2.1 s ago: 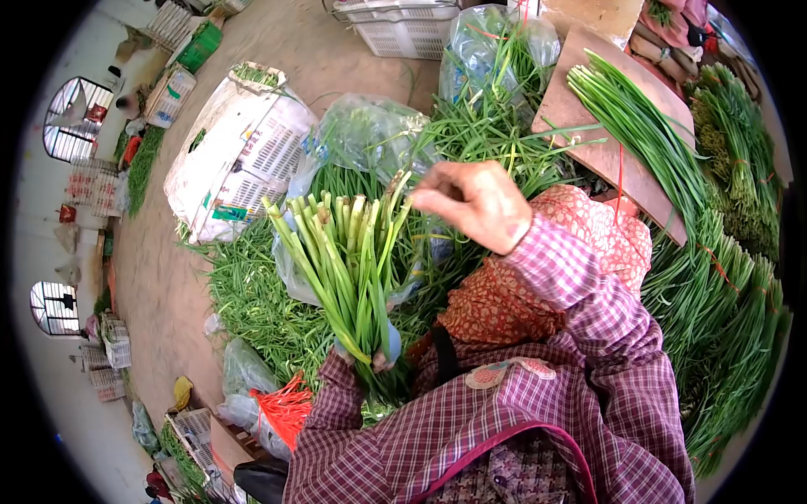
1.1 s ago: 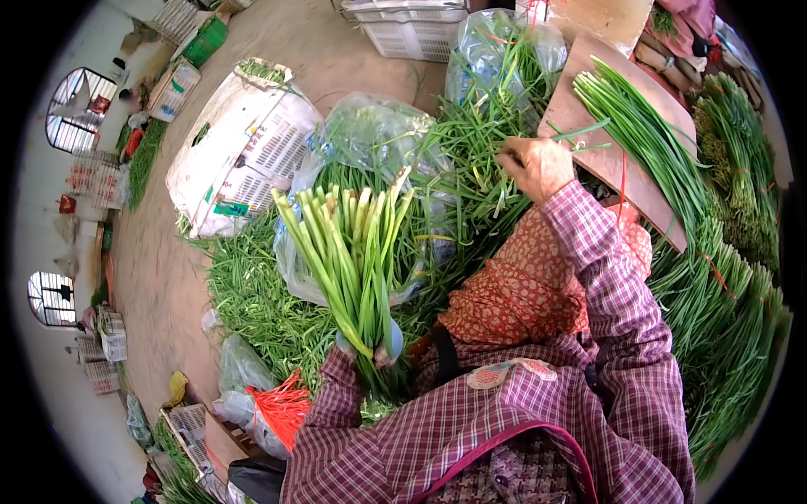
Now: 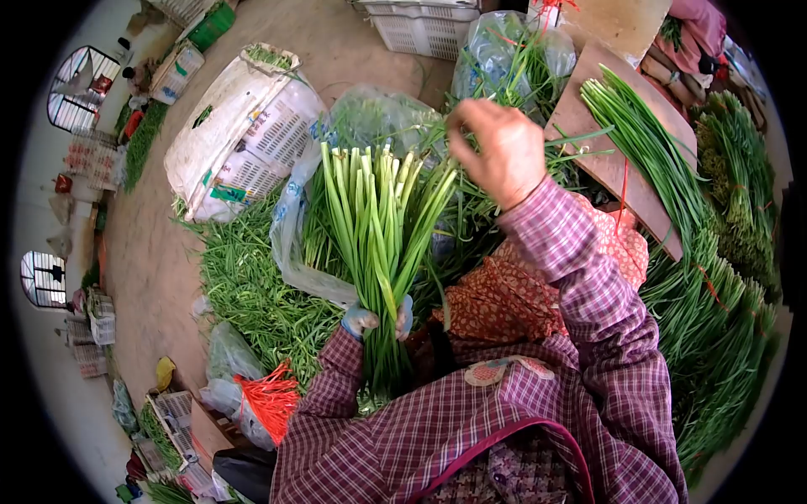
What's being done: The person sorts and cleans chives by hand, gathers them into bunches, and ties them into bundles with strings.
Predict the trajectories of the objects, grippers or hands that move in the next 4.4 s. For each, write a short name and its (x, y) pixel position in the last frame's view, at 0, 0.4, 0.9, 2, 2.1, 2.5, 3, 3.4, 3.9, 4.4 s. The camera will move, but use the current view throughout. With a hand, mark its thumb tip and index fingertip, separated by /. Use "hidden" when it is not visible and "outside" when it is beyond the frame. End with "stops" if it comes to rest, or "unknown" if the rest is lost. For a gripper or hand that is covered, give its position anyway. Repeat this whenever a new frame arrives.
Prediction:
bunch of green chives: (378, 252) (374, 254) (385, 258) (483, 172) (510, 173) (513, 187) (479, 226) (466, 231) (467, 235) (490, 239)
left hand: (371, 319)/(396, 314) (369, 320)/(392, 313) (380, 324)/(406, 311) (514, 228)/(442, 153) (523, 232)/(460, 136) (372, 153)/(408, 116) (387, 143)/(416, 118) (380, 148)/(438, 84) (422, 125)/(434, 98) (423, 146)/(450, 115)
right hand: (457, 127)/(467, 125) (475, 130)/(478, 112) (408, 173)/(403, 166) (466, 143)/(455, 137) (498, 123)/(467, 138) (517, 183)/(463, 150) (463, 202)/(472, 133) (464, 178)/(451, 190) (441, 185)/(466, 162) (486, 166)/(484, 152)

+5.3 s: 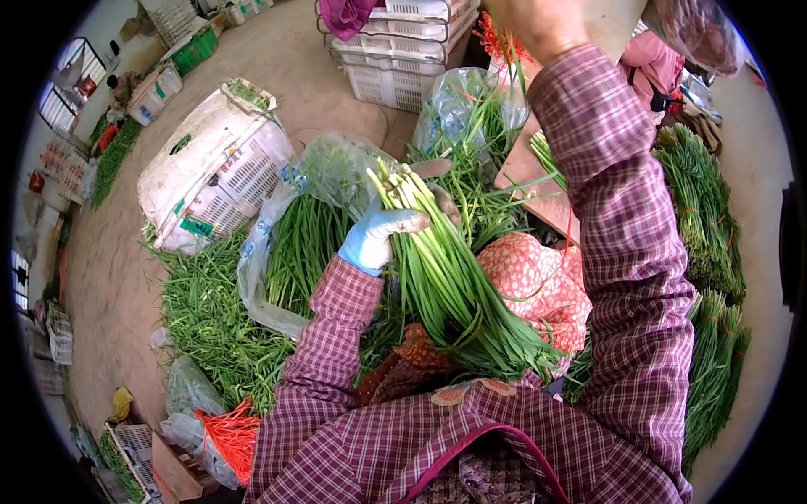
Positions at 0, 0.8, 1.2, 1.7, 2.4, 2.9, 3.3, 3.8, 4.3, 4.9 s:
bunch of green chives: (451, 280) (460, 284) (461, 293) (471, 292) (317, 143) (294, 149) (310, 146) (309, 156) (323, 147) (459, 281)
wilted yellowish chive leaf: hidden hidden hidden hidden hidden (318, 212) (352, 223) (407, 240) hidden hidden
left hand: (420, 218)/(440, 171) (406, 208)/(426, 197) (395, 206)/(431, 183) (441, 220)/(451, 204) (236, 15)/(256, 8) (197, 47)/(208, 38) (246, 38)/(257, 6) (247, 57)/(257, 19) (379, 58)/(369, 22) (550, 370)/(549, 366)
right hand: outside (399, 177)/(409, 160) (434, 233)/(439, 218) (434, 140)/(450, 135) (391, 190)/(385, 181) (456, 249)/(453, 239) (350, 178)/(358, 176) (406, 180)/(394, 184) (419, 175)/(421, 128) (543, 243)/(540, 233)

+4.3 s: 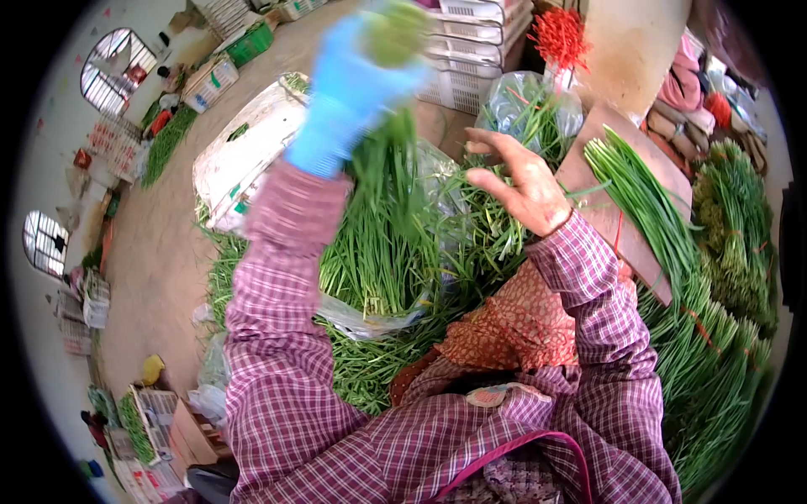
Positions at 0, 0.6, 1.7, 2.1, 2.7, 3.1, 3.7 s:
bunch of green chives: (385, 145) (505, 284) (495, 281) (501, 282) (505, 280) (484, 263) (508, 277)
pale-ended chive leaf: hidden hidden (499, 274) (553, 260) hidden hidden hidden
orange-tipped chive leaf: hidden hidden (464, 254) (462, 256) (461, 256) (465, 254) (555, 225)
left hand: (437, 65)/(426, 30) (581, 384)/(581, 379) (588, 390)/(600, 380) (599, 388)/(615, 373) (575, 390)/(584, 381) (587, 393)/(601, 378) (585, 388)/(588, 377)
right hand: (474, 177)/(477, 132) (589, 253)/(586, 243) (527, 297)/(529, 292) (553, 283)/(559, 277) (552, 196)/(553, 180) (472, 269)/(485, 260) (553, 231)/(556, 231)

